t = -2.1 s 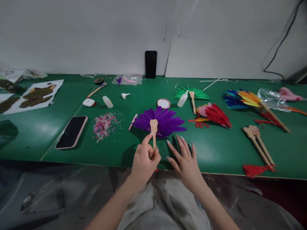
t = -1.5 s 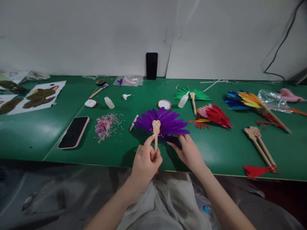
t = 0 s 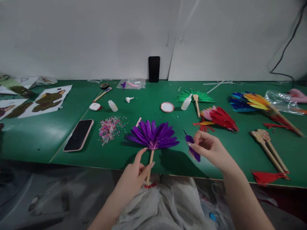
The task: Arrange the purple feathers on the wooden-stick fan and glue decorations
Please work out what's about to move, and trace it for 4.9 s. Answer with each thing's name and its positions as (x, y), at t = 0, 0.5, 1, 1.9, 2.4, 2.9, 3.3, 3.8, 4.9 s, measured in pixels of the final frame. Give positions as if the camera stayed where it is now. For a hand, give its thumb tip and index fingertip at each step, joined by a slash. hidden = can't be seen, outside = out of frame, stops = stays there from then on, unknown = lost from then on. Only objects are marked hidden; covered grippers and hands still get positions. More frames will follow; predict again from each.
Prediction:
single purple feather: (193, 147) (167, 165) (164, 163) (142, 128) hidden hidden hidden hidden hidden
left hand: (152, 163)/(147, 150) (162, 175)/(165, 160) (161, 169)/(165, 166) (143, 119)/(138, 124) (154, 121)/(151, 126) (155, 120)/(151, 126) (154, 123)/(149, 121) (157, 117)/(155, 118) (163, 118)/(163, 121)
right hand: (188, 144)/(198, 147) (157, 155)/(167, 157) (154, 153)/(163, 158) (169, 155)/(176, 162) (161, 163)/(159, 159) (155, 158)/(155, 141) (149, 159)/(150, 141) (148, 158)/(150, 140) (149, 157)/(152, 138)

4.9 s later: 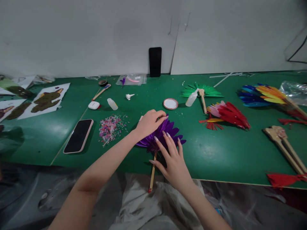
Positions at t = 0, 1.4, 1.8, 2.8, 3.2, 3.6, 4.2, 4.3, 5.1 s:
left hand: (167, 117)/(166, 120) (157, 120)/(153, 122) (157, 114)/(155, 116) (163, 163)/(169, 141) (164, 184)/(173, 152) (165, 175)/(176, 149) unknown

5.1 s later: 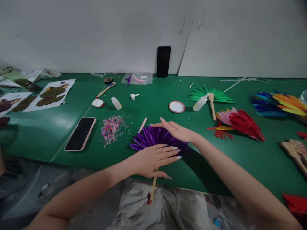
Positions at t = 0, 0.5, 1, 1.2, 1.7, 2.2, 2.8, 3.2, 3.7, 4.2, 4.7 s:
right hand: (160, 120)/(149, 125) (175, 112)/(161, 111) (158, 128)/(155, 123) (156, 123)/(158, 125) (162, 123)/(163, 127) (164, 125)/(162, 122) (165, 125)/(162, 124) (169, 123)/(166, 120) (170, 162)/(164, 145) (152, 174)/(149, 153) (153, 175)/(149, 154)

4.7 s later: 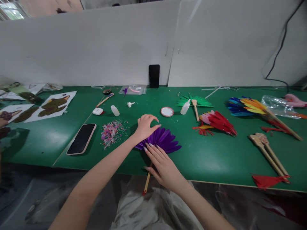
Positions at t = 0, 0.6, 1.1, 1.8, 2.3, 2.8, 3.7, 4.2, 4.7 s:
purple feather fan with wooden handle: (155, 143) (154, 147) (163, 146) (165, 143) (164, 143) (164, 141) (165, 142) (165, 142) (163, 148)
left hand: (159, 125)/(157, 122) (154, 177)/(157, 159) (157, 174)/(161, 163) (161, 173)/(157, 158) (158, 171)/(156, 159) (157, 169)/(156, 158) (159, 171)/(159, 160) (160, 171)/(159, 158) (153, 125)/(154, 122)
right hand: (148, 167)/(144, 150) (170, 164)/(168, 179) (162, 154)/(154, 156) (162, 143)/(156, 144) (161, 141)/(155, 143) (163, 144)/(152, 148) (160, 145)/(157, 146) (158, 146)/(155, 147) (157, 151)/(153, 155)

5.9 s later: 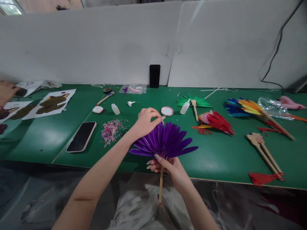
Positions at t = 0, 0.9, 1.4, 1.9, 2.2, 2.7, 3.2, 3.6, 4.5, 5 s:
purple feather fan with wooden handle: (162, 151) (163, 150) (164, 149) (167, 140) (171, 137) (182, 144) (186, 147) (181, 145) (164, 131) (161, 136)
left hand: (163, 118)/(162, 123) (167, 124)/(163, 125) (157, 119)/(157, 116) (161, 169)/(155, 159) (156, 162)/(155, 166) (160, 170)/(160, 173) (158, 173)/(158, 180) (159, 168)/(157, 182) (157, 156)/(155, 165) (155, 161)/(155, 167)
right hand: (156, 155)/(152, 161) (158, 153)/(152, 161) (159, 154)/(153, 158) (165, 148)/(160, 140) (166, 152)/(163, 140) (166, 137)/(162, 136) (166, 143)/(176, 146) (167, 142)/(174, 142) (168, 152)/(167, 139) (169, 151)/(166, 144)

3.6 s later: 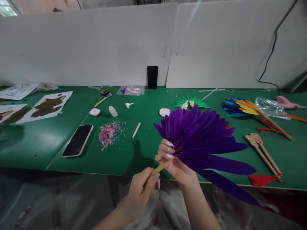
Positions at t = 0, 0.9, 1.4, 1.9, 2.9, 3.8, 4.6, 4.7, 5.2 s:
purple feather fan with wooden handle: (180, 148) (162, 133) (159, 139) (159, 141) stops
pale pink pen-like stick: (136, 130) (136, 130) (136, 130) (136, 130) (136, 130) (136, 130) (143, 114) (153, 109) (172, 104)
left hand: (157, 173)/(155, 188) (155, 160)/(153, 170) (153, 165)/(153, 171) (155, 164)/(162, 178) (153, 130)/(156, 123) (151, 111)/(147, 113) (143, 109)/(140, 117) (152, 103)/(149, 111) (171, 97)/(171, 105)
right hand: (165, 146)/(172, 146) (167, 155)/(165, 142) (167, 155)/(164, 147) (170, 162)/(167, 154) (168, 144)/(167, 133) (177, 114)/(177, 117) (180, 112)/(175, 115) (178, 113)/(174, 116) (178, 113)/(173, 117)

